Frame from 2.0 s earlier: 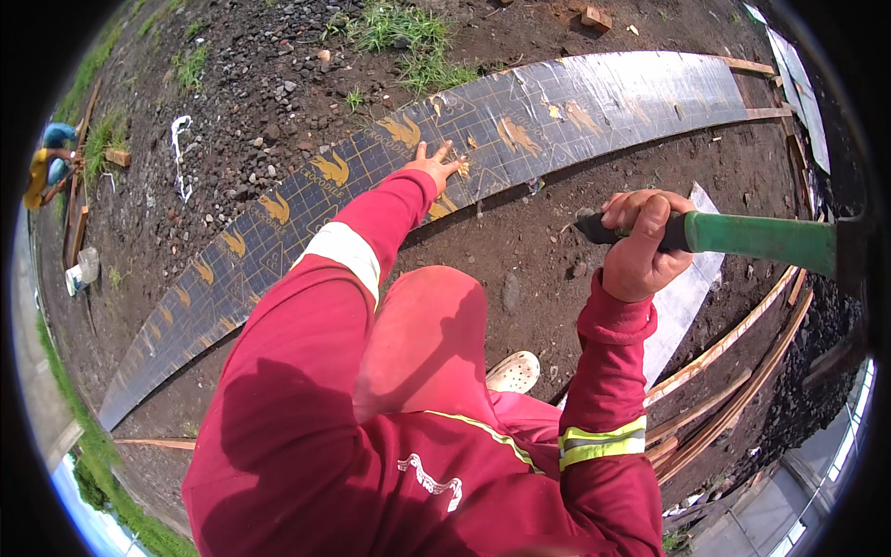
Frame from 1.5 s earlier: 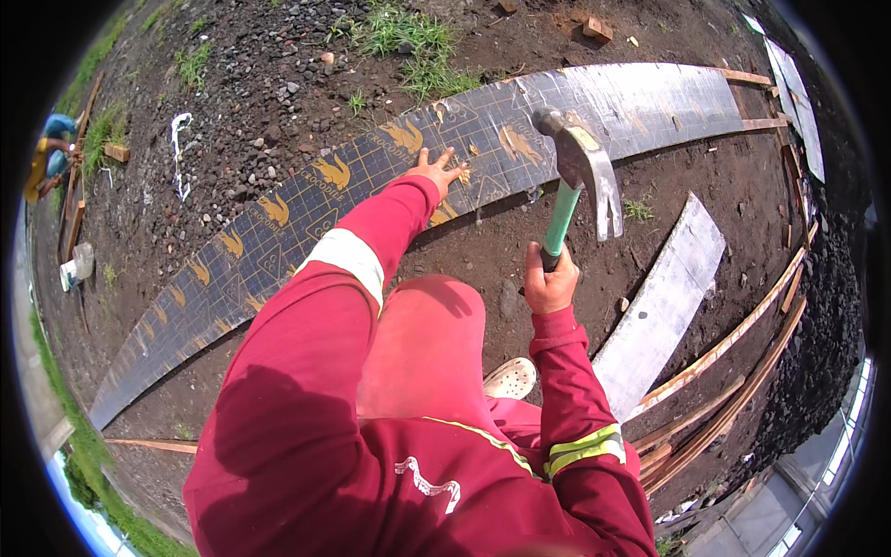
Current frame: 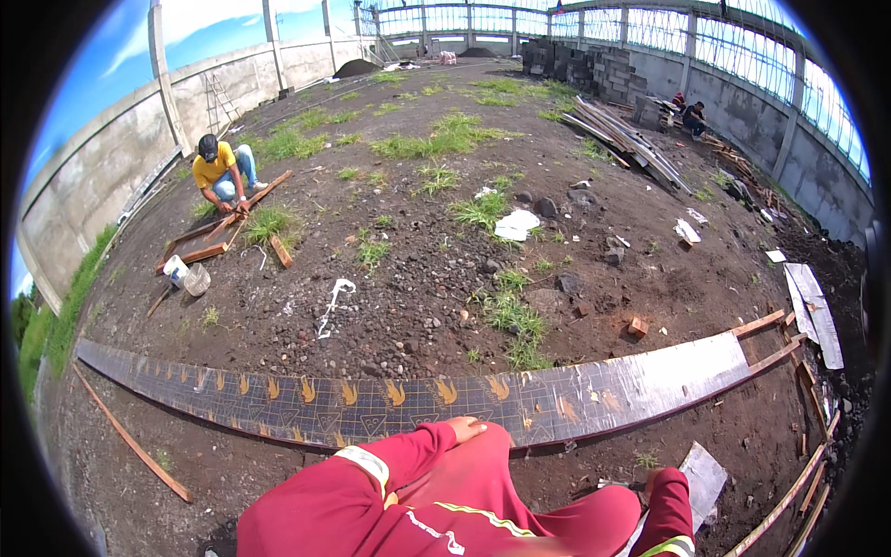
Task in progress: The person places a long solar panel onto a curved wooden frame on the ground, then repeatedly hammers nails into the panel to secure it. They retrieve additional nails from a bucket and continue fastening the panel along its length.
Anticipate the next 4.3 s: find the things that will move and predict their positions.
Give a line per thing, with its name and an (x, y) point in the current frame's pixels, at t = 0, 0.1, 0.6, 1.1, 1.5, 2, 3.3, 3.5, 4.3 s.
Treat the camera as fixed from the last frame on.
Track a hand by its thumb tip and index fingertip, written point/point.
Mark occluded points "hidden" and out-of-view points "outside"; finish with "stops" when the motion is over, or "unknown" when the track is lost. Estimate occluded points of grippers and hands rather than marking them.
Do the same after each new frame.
left hand: (484, 429)/(472, 417) (480, 437)/(465, 418) (494, 460)/(470, 428) (507, 462)/(480, 431) (515, 463)/(487, 431) unknown
right hand: (646, 494)/(652, 487) (648, 498)/(652, 491) (656, 476)/(658, 472) (654, 478)/(658, 476) (658, 475)/(662, 481) (658, 465)/(665, 469) (661, 468)/(665, 478) stops

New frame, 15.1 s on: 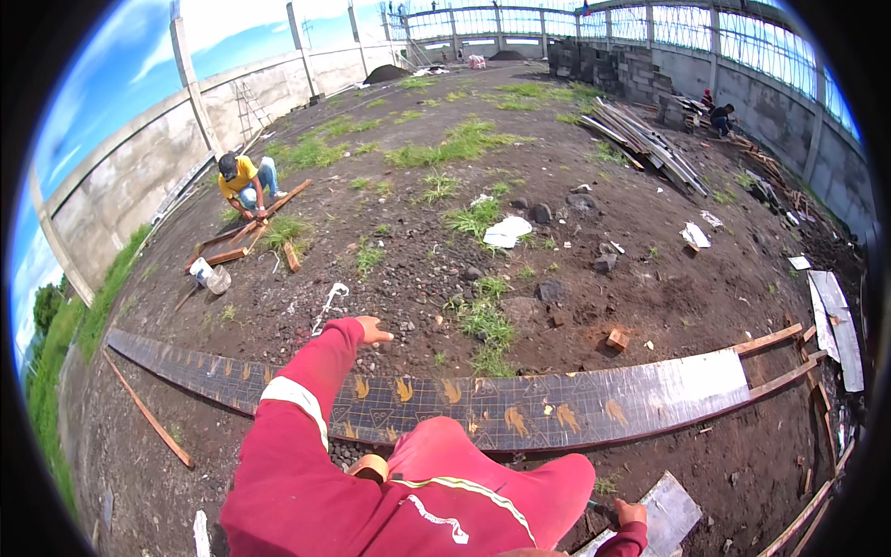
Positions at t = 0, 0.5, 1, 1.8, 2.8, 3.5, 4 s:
left hand: (391, 338)/(375, 318) (437, 437)/(426, 417) (439, 449)/(428, 428) (300, 240)/(270, 234) (443, 455)/(430, 428) stops

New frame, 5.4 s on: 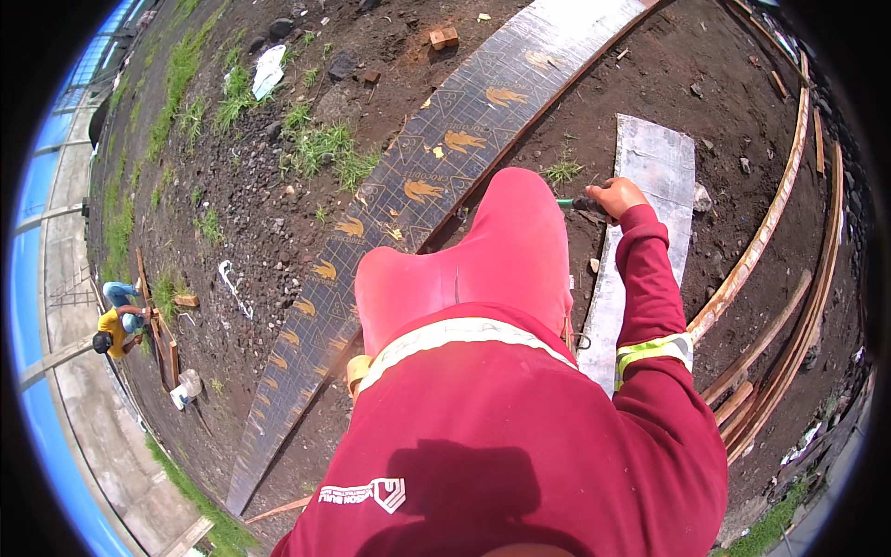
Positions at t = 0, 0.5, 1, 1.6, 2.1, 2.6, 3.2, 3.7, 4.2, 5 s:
green-handled claw hammer: (571, 203) (570, 203) (580, 217) (570, 233) (598, 224) (556, 227) (508, 225) (498, 217) (496, 208) (560, 196)
small metal nail: hidden hidden hidden hidden (397, 203) (420, 184) (454, 205) (455, 201) (455, 200) hidden
left hand: (375, 364)/(373, 367) (379, 365)/(377, 367) (377, 377)/(371, 379) (353, 253)/(356, 247) (401, 202)/(402, 191) (425, 184)/(425, 181) (451, 198)/(451, 194) (453, 202)/(453, 197) (453, 201)/(452, 196) (459, 225)/(427, 192)
right hand: (588, 189)/(604, 206) (588, 187)/(604, 204) (604, 233)/(613, 236) (574, 278)/(580, 278) (580, 268)/(588, 265) (560, 278)/(570, 271) (534, 265)/(541, 255) (525, 254)/(531, 243) (519, 249)/(528, 240) (558, 235)/(564, 242)

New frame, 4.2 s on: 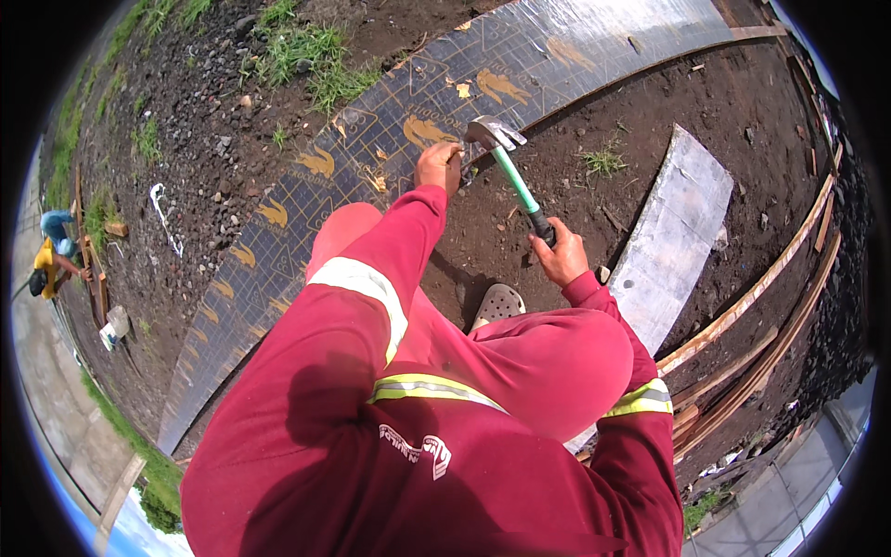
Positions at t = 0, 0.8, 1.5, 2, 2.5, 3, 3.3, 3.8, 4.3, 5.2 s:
green-handled claw hammer: (515, 180) (592, 188) (618, 168) (643, 171) (625, 125) (689, 172) (629, 127) (557, 186) (518, 174) (552, 199)
left hand: (458, 154)/(458, 147) (458, 184)/(427, 134) unknown
right hand: (533, 238)/(543, 228) (577, 231)/(580, 241) (586, 185)/(587, 190) (614, 182)/(613, 188) (598, 133)/(600, 138) (657, 157)/(655, 163) (600, 140)/(603, 145) (570, 238)/(579, 231) (541, 229)/(545, 217) (549, 220)/(551, 206)

